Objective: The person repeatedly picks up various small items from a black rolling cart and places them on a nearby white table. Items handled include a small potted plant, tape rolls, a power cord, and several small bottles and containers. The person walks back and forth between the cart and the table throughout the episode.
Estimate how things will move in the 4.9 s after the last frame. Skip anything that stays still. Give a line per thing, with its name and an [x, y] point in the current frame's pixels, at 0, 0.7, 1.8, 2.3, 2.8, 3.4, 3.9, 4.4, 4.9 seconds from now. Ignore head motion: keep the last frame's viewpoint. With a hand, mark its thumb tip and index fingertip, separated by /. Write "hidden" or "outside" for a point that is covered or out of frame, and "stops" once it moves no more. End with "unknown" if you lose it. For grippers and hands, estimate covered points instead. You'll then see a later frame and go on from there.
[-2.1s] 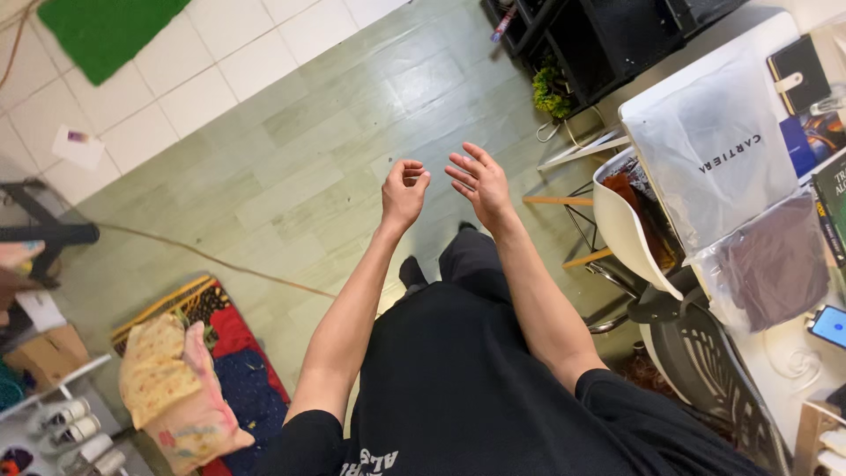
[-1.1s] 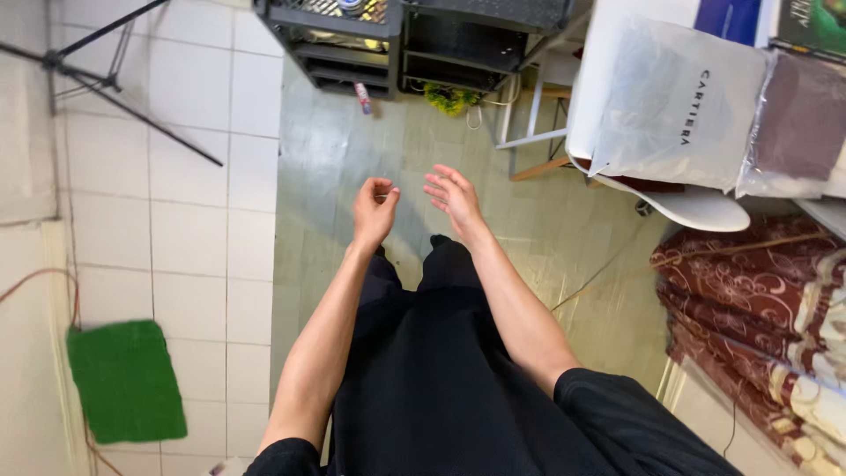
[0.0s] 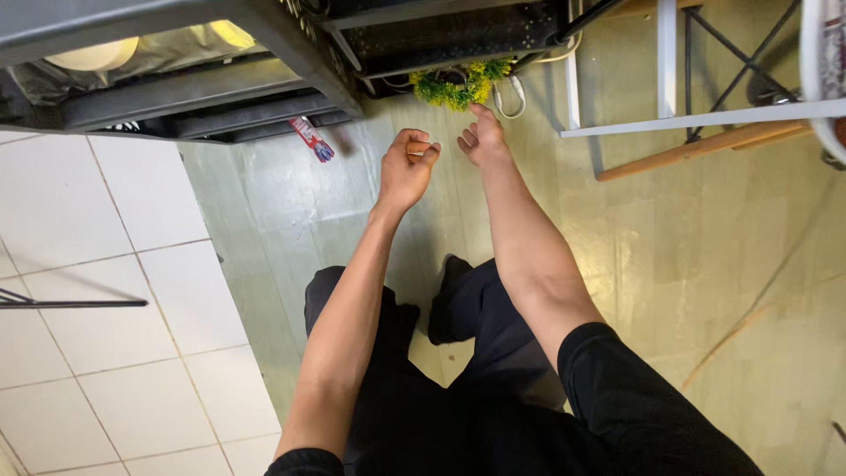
small potted plant with yellow-green foliage: [459, 82] [448, 74] [453, 108] [481, 334] outside hidden hidden hidden hidden
left hand: [435, 148]/[424, 141] [409, 141]/[396, 130] [399, 131]/[377, 132] [349, 299]/[380, 269] unknown
right hand: [473, 103]/[477, 106] [471, 71]/[477, 68] [503, 101]/[495, 99] [577, 324]/[550, 317] outside unknown

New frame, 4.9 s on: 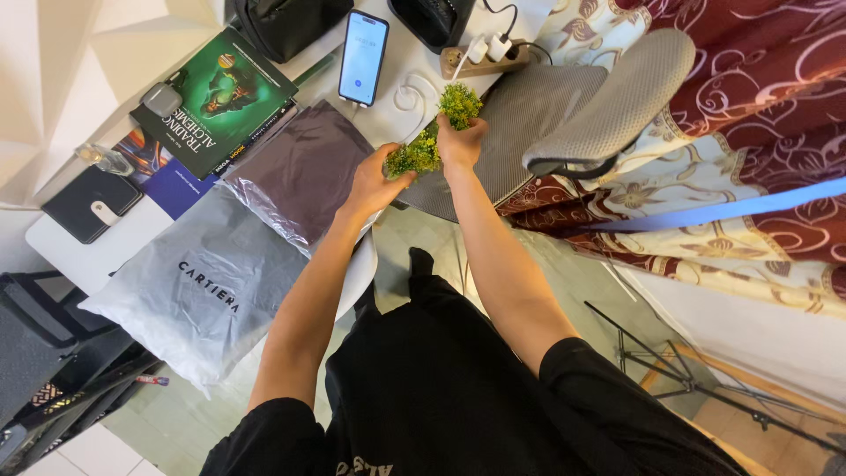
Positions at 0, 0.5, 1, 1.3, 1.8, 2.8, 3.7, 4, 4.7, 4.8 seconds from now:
small potted plant with yellow-green foliage: [435, 134] [439, 111] [439, 108] [436, 100] [436, 100] [421, 118] stops
left hand: [411, 176]/[397, 146] [420, 159]/[406, 123] [421, 167]/[407, 123] [420, 158]/[403, 116] [418, 159]/[394, 112] [313, 310]/[288, 314] outside outside outside outside
right hand: [440, 116]/[472, 120] [446, 83]/[472, 86] [449, 86]/[468, 87] [451, 86]/[466, 80] [448, 78]/[462, 87] [330, 273]/[325, 235] outside outside outside outside

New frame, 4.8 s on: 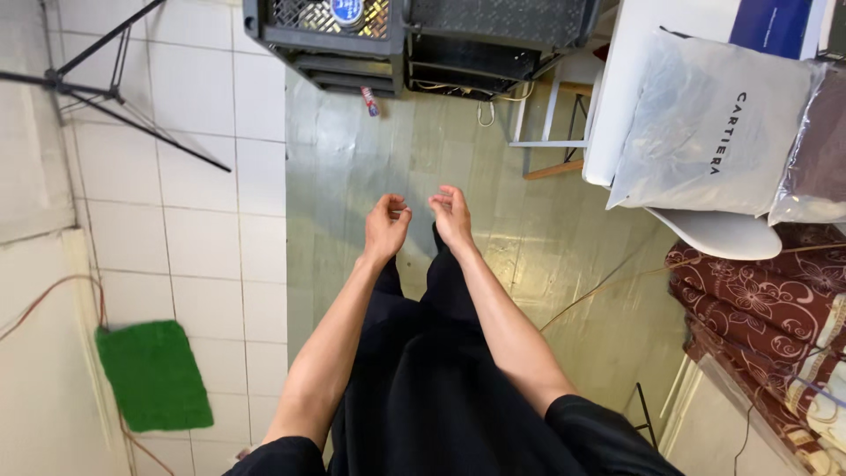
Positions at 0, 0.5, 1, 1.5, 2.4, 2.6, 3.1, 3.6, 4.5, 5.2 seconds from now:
dark green tape roll with red core: hidden hidden hidden hidden [405, 128] [409, 128] [409, 189] [474, 207] [637, 311] [834, 248]
beige masking tape roll: hidden hidden hidden hidden hidden hidden [465, 159] [503, 215] [678, 348] outside
left hand: [408, 211]/[401, 199] [395, 148]/[390, 141] [411, 121]/[406, 111] [423, 109]/[411, 96] [400, 124]/[397, 120] [402, 124]/[397, 119] [399, 186]/[392, 183] [463, 215]/[460, 206] [662, 316]/[652, 317] outside
right hand: [434, 199]/[443, 186] [431, 171]/[442, 165] [436, 102]/[445, 84] [440, 101]/[439, 95] [441, 76]/[446, 73] [444, 95]/[444, 90] [469, 173]/[468, 172] [505, 237]/[517, 224] [677, 371]/[689, 353] outside

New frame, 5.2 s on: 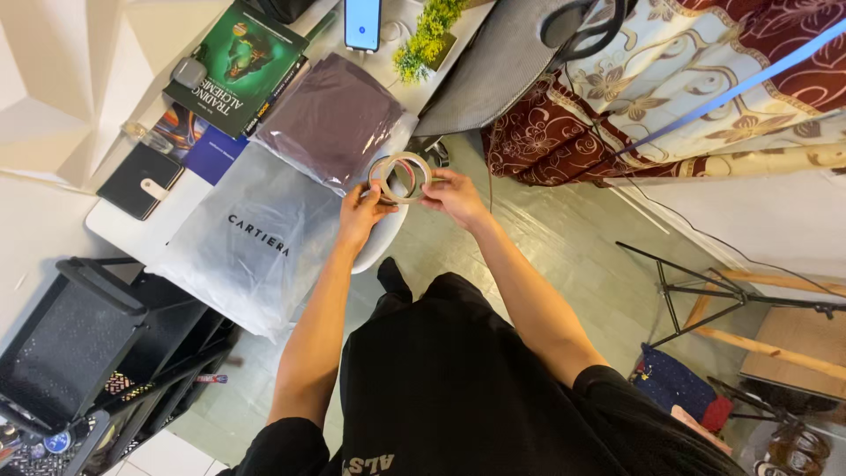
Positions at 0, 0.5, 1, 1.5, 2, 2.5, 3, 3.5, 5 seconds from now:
dark green tape roll with red core: [394, 181] [392, 118] [398, 95] stops
beige masking tape roll: [406, 177] [404, 115] [409, 92] [415, 85] stops
left hand: [374, 184]/[380, 185] [383, 103]/[385, 115] [392, 81]/[381, 89] [401, 88]/[383, 81] [395, 111]/[392, 108] [358, 233]/[347, 233] [379, 428]/[372, 429] outside [245, 372]/[242, 370]
right hand: [427, 187]/[426, 176] [412, 122]/[409, 124] [416, 102]/[427, 105] [421, 94]/[420, 96] [430, 115]/[427, 114] [384, 191]/[375, 193] [368, 367]/[362, 370] [335, 458]/[332, 458] [254, 329]/[248, 328]

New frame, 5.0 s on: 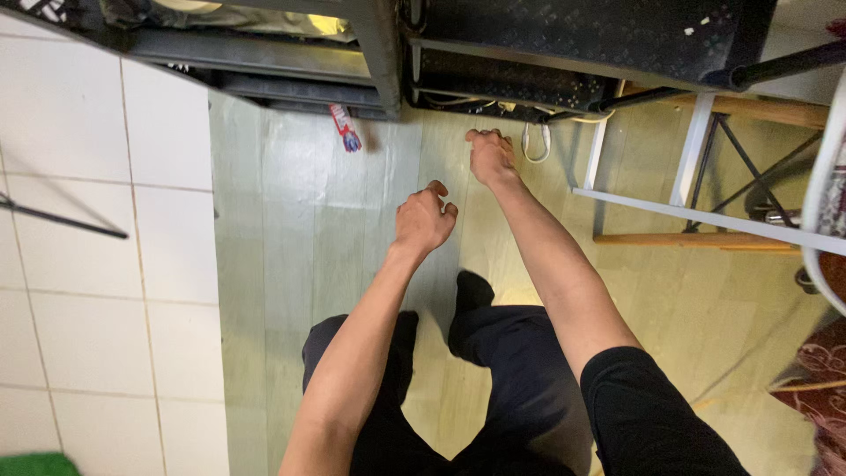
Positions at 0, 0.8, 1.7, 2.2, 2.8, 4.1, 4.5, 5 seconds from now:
bundle of white cords: [465, 104] [462, 100] [489, 164] [502, 284] hidden hidden hidden hidden
left hand: [450, 208]/[442, 195] [436, 178]/[422, 160] [459, 134]/[470, 153] [506, 272]/[476, 352] unknown
right hand: [478, 153]/[469, 139] [466, 119]/[472, 94] [505, 182]/[499, 163] [544, 360]/[547, 296] outside unknown

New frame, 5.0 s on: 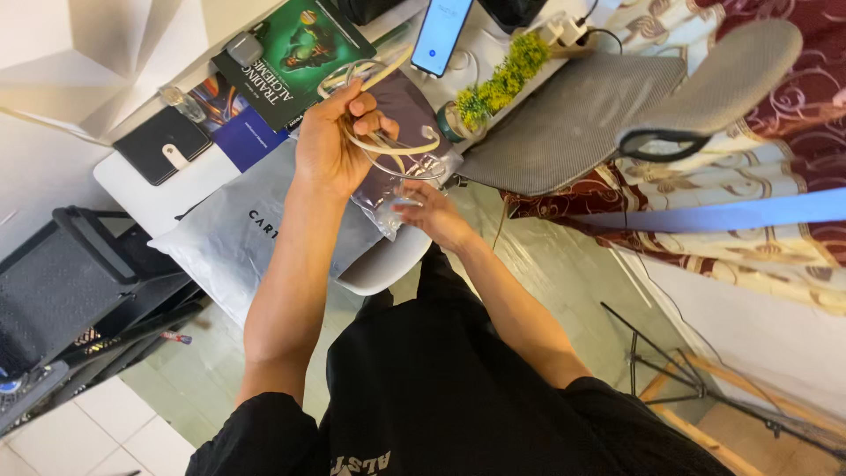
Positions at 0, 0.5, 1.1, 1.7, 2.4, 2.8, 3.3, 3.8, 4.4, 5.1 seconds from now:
bundle of white cords: [379, 122] [351, 141] [362, 151] [361, 144] [368, 143] [368, 143] [368, 143] hidden hidden hidden
left hand: [353, 80]/[353, 90] [348, 132]/[327, 142] [358, 149]/[312, 137] [357, 182]/[315, 174] [299, 437]/[274, 447] outside outside outside outside outside
right hand: [406, 211]/[402, 183] [387, 133]/[386, 117] [401, 138]/[400, 112] [383, 137]/[379, 110] [303, 403]/[288, 383] outside outside outside outside outside

